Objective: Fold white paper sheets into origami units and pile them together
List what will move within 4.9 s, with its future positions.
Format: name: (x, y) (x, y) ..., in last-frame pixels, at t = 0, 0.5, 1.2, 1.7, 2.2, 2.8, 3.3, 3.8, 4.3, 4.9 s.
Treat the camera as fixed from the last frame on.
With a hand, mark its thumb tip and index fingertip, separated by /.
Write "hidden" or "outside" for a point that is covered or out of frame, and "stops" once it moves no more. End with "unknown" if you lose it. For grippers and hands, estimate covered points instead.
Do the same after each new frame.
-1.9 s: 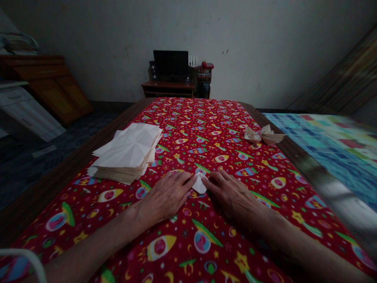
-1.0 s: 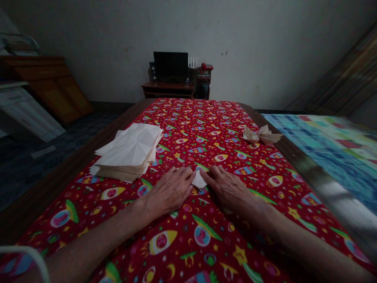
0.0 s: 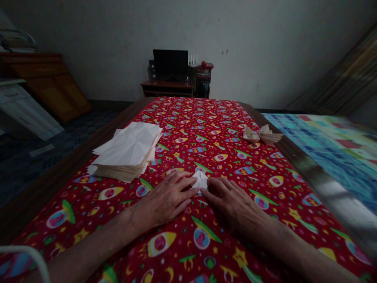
white folded paper boat: (200, 181) (201, 182) (200, 182) (201, 184) (200, 172) (203, 169) (204, 173) (202, 179) (202, 183) (201, 186)
left hand: (191, 200)/(204, 191) (189, 195)/(201, 184) (198, 175)/(198, 176) (199, 171)/(198, 177) (188, 162)/(187, 166) (188, 166)/(186, 164) (196, 174)/(196, 167) (197, 182)/(202, 165) (194, 186)/(203, 174) (196, 188)/(189, 191)
right hand: (216, 205)/(200, 192) (213, 203)/(202, 195) (205, 174)/(203, 175) (205, 171)/(205, 179) (215, 165)/(216, 170) (220, 161)/(222, 166) (218, 165)/(220, 171) (207, 183)/(210, 187) (208, 190)/(205, 193) (209, 191)/(210, 198)

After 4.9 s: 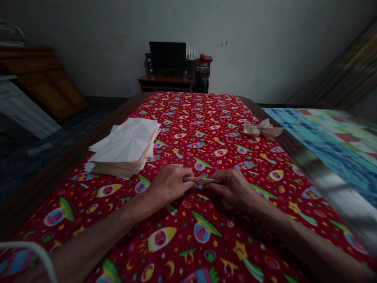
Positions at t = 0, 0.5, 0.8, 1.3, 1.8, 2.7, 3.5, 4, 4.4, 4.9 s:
white folded paper boat: (201, 181) (200, 178) (201, 178) (202, 174) (203, 172) (201, 172) (205, 161) (198, 166) stops
left hand: (195, 183)/(188, 186) (191, 180)/(185, 183) (191, 178)/(182, 183) (189, 170)/(183, 174) (202, 194)/(211, 177) (187, 180)/(191, 175) (187, 171)/(191, 172) (192, 171)/(195, 172) (191, 169)/(194, 167) (193, 169)/(194, 165)
right hand: (208, 186)/(210, 193) (209, 182)/(216, 189) (211, 182)/(216, 187) (215, 173)/(222, 183) (220, 169)/(219, 165) (219, 189)/(210, 180) (212, 157)/(213, 165) (205, 165)/(205, 172) stops

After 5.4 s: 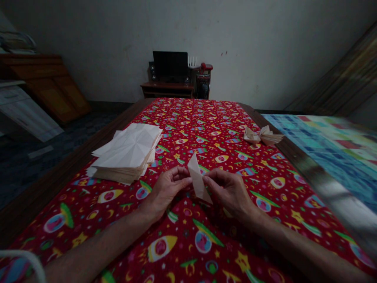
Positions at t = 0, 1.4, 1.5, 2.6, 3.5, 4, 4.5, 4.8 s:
white folded paper boat: (198, 178) (195, 187) (196, 188) (196, 185) (198, 182) (198, 180) (196, 179) (195, 178)
left hand: (196, 179)/(192, 175) (197, 180)/(188, 158) (197, 180)/(188, 158) (198, 182)/(188, 158) (196, 179)/(190, 162) (194, 177)/(192, 170) (201, 184)/(191, 167) (193, 183)/(190, 166)
right hand: (204, 180)/(202, 183) (200, 179)/(198, 175) (199, 180)/(197, 178) (200, 181)/(199, 172) (207, 179)/(208, 170) (207, 177)/(212, 171) (204, 181)/(208, 175) (205, 184)/(206, 179)

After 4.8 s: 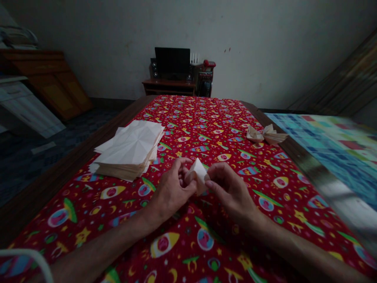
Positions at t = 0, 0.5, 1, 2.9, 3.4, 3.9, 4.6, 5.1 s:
white folded paper boat: (197, 176) (194, 176) (199, 184) (258, 124) (257, 125) (253, 130) hidden hidden
left hand: (195, 181)/(192, 164) (187, 179)/(196, 165) (201, 184)/(199, 163) (189, 176)/(200, 168) (188, 177)/(201, 172) (189, 178)/(202, 176) (189, 180)/(203, 180) (190, 181)/(204, 182)
right hand: (207, 182)/(209, 177) (208, 189)/(205, 183) (209, 185)/(201, 185) (261, 121)/(262, 126) (255, 127)/(258, 122) (253, 131)/(255, 126) (251, 136)/(253, 132) (251, 135)/(255, 134)

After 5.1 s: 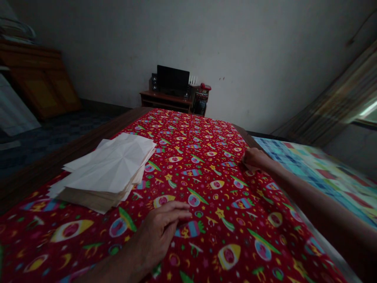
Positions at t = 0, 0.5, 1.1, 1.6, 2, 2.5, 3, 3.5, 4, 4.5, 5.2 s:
white folded paper boat: hidden (253, 158) (262, 161) stops
creased white paper sheet: (117, 161) (117, 161) (117, 161) (117, 161) (117, 159) (181, 194) (193, 207) (197, 203) (198, 214) (197, 225) (198, 231)
left hand: (178, 217)/(195, 218) (178, 217)/(194, 219) (155, 190)/(172, 186) (121, 204)/(124, 172) (113, 170)/(111, 179) (198, 227)/(199, 223) (171, 241)/(188, 217) (181, 218)/(186, 221) (174, 234)/(183, 233) (169, 227)/(164, 232) (169, 226)/(168, 229)
right hand: (243, 160)/(246, 159) (252, 148)/(256, 151) (225, 198)/(228, 206) (223, 198)/(227, 206) (223, 198)/(228, 205) (218, 218)/(215, 197) (219, 230)/(207, 218) (229, 221)/(218, 224) (227, 232)/(217, 238) (230, 240)/(214, 239) (228, 197)/(223, 190)

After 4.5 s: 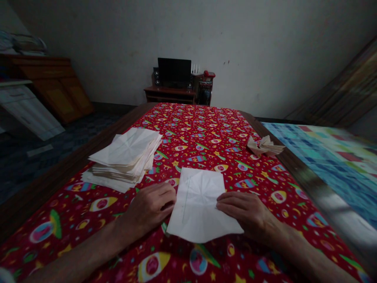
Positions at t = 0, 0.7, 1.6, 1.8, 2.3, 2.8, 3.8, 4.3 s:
creased white paper sheet: (201, 200) (203, 205) (203, 205) (202, 205) (203, 205) (165, 171) (127, 152) (127, 152)
left hand: (178, 202)/(173, 206) (177, 201)/(177, 203) (173, 196)/(180, 199) (173, 196)/(180, 200) (183, 174)/(182, 168) (148, 147)/(144, 154) (150, 169)/(161, 156) (177, 210)/(189, 207)
right hand: (231, 211)/(217, 211) (231, 178)/(226, 172) (221, 177)/(221, 173) (221, 177)/(222, 176) (221, 175)/(222, 178) (221, 175)/(218, 176) (229, 198)/(219, 193) (239, 229)/(216, 213)

